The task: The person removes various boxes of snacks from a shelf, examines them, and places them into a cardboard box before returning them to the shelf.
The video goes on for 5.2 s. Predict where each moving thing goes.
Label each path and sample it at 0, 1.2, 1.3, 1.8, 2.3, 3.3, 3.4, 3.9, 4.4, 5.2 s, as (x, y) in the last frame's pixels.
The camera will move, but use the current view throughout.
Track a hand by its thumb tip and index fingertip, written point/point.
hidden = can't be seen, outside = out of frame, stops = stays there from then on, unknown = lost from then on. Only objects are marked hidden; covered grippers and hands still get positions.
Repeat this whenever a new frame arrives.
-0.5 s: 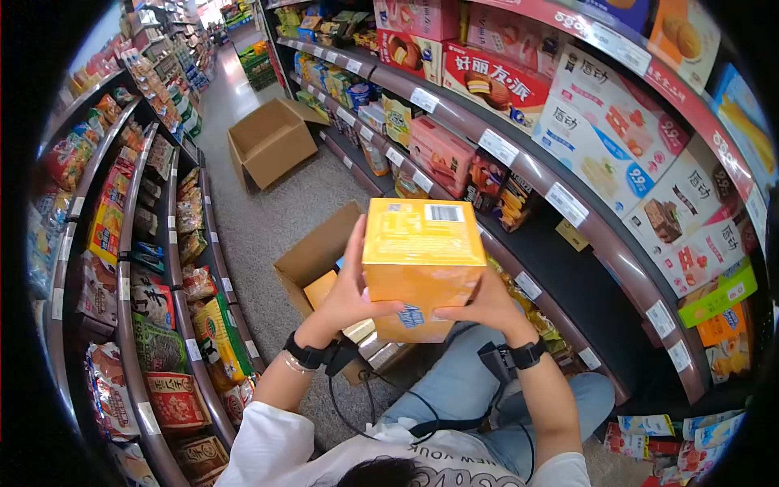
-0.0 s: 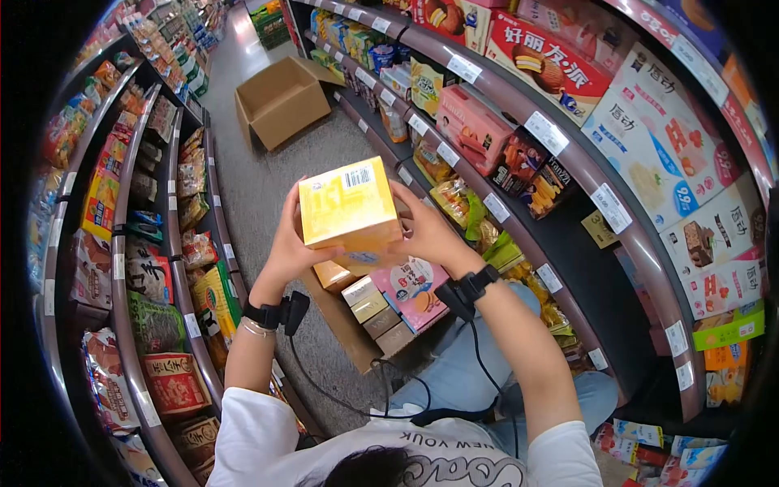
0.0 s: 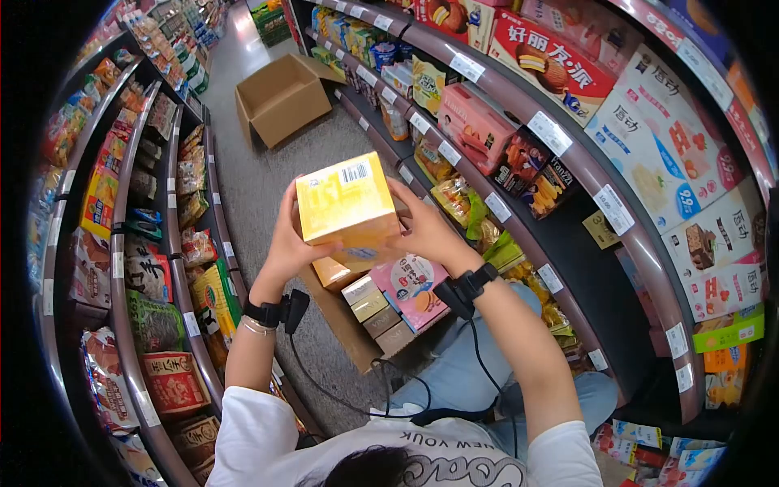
orange and yellow snack box: (349, 212) (327, 217) (333, 211) (363, 207) (364, 204) (372, 204) (371, 204) (376, 206) stops
left hand: (341, 246)/(305, 175) (321, 244)/(296, 197) (328, 236)/(302, 190) (359, 227)/(326, 190) (359, 224)/(326, 186) (365, 224)/(339, 187) (364, 225)/(338, 188) (369, 225)/(343, 192) (469, 275)/(456, 240) (601, 272)/(604, 248)
right hand: (384, 240)/(388, 180) (356, 239)/(355, 200) (361, 233)/(362, 193) (381, 227)/(391, 188) (386, 226)/(396, 191) (407, 237)/(410, 212) (411, 241)/(413, 216) (435, 243)/(440, 219) (510, 265)/(513, 248) (609, 280)/(616, 267)

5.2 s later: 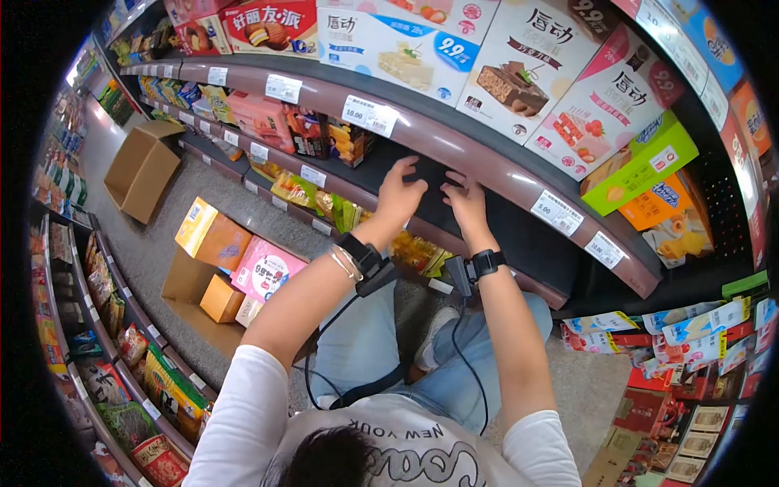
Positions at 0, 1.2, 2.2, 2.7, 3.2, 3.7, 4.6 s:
pale yellow VINA 3 Layer cookie box: hidden (424, 175) (407, 278) (412, 286) (414, 271) (385, 282) (228, 295)
left hand: (420, 184)/(414, 158) (416, 147)/(413, 138) (388, 259)/(374, 236) (391, 303)/(380, 259) (399, 306)/(376, 253) (374, 292)/(365, 252) (207, 299)/(216, 294)
right hand: (446, 186)/(452, 170) (452, 166)/(459, 157) (429, 294)/(447, 259) (431, 308)/(447, 274) (411, 317)/(450, 280) (402, 325)/(412, 288) (247, 311)/(247, 267)

